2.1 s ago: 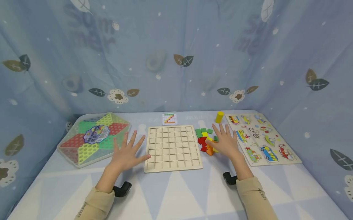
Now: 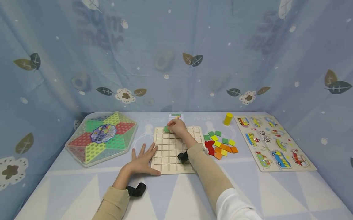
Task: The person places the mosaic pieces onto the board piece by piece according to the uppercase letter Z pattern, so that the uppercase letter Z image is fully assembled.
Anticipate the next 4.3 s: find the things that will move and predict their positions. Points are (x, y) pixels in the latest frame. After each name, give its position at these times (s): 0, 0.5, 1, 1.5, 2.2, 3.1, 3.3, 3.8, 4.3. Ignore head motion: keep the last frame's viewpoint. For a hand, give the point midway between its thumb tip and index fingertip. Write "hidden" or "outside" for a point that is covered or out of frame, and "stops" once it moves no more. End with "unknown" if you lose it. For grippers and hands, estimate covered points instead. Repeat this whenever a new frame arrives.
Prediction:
green square tile: (211, 134) (211, 134) (211, 134) (211, 134) (209, 130) (173, 130) stops
right hand: (165, 127) (164, 129) (182, 126) (205, 130) (205, 127) (171, 128) (171, 129) (172, 128) (190, 125)

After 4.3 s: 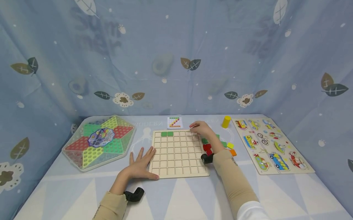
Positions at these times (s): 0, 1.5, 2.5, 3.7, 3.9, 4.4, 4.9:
green square tile: (205, 141) (180, 131) (176, 134) stops
green square tile: (217, 136) (217, 136) (217, 136) (216, 136) (213, 133) (192, 131) (183, 133)
right hand: (188, 128) (178, 130) (178, 129) (213, 136) (209, 132) (191, 129) (181, 131)

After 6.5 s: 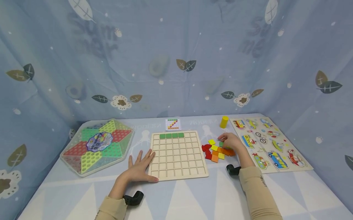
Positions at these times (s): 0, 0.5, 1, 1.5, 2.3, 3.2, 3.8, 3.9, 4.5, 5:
green square tile: (222, 144) (209, 136) (189, 133) stops
red quarter-circle tile: (207, 147) (207, 147) (207, 147) (207, 147) (207, 147) (208, 142) (189, 139) stops
right hand: (219, 144) (207, 134) (187, 131) (184, 133) (193, 133) (206, 145) (187, 137) (186, 138) (186, 138) (196, 135)

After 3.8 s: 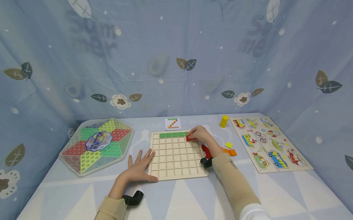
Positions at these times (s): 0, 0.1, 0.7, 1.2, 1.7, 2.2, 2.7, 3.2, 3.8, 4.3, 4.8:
yellow square tile: (212, 141) (212, 141) (212, 141) (212, 141) (212, 141) (211, 140) (193, 137) (182, 138) stops
right hand: (187, 137) (186, 137) (186, 137) (196, 135) (210, 140) (209, 140) (191, 135) (180, 137) (181, 137) (198, 142) (203, 144)

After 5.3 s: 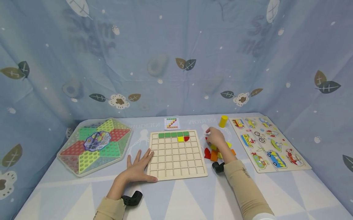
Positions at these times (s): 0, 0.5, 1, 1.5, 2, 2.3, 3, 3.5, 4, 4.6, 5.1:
red quarter-circle tile: (207, 136) (183, 141) (180, 144) stops
yellow square tile: (213, 147) (213, 147) (213, 147) (213, 147) (213, 147) (212, 144) (183, 141) (175, 144) stops
right hand: (205, 137) (182, 138) (179, 142) (192, 136) (210, 145) (209, 144) (182, 141) (172, 142) (173, 142) (197, 137) (206, 146)

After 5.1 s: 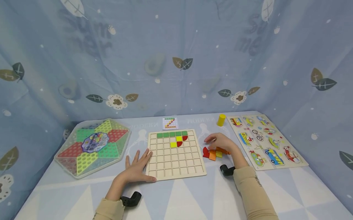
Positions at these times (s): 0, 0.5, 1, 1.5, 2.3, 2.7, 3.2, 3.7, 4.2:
red quarter-circle tile: (205, 150) (206, 147) (184, 142) (173, 150) stops
yellow square tile: (226, 143) (226, 143) (226, 143) (226, 143) (226, 143) (225, 143) (223, 142) (195, 140) (167, 149)
right hand: (205, 145) (202, 150) (181, 141) (173, 150) (182, 140) (212, 138) (220, 141) (193, 140) (165, 147)

